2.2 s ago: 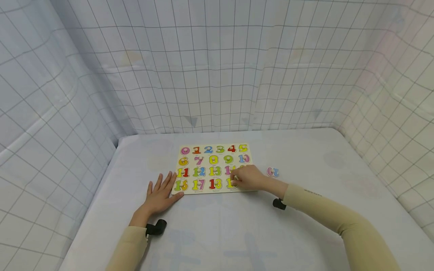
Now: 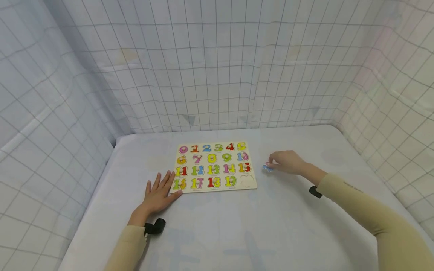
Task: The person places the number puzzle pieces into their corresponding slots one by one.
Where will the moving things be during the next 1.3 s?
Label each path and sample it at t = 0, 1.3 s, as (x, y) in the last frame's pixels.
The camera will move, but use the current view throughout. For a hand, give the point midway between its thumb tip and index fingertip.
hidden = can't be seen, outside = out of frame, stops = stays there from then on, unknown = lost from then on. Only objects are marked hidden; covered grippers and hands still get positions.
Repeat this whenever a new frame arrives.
blue and pink number 20 puzzle piece: (269, 167) (246, 180)
right hand: (261, 166) (241, 181)

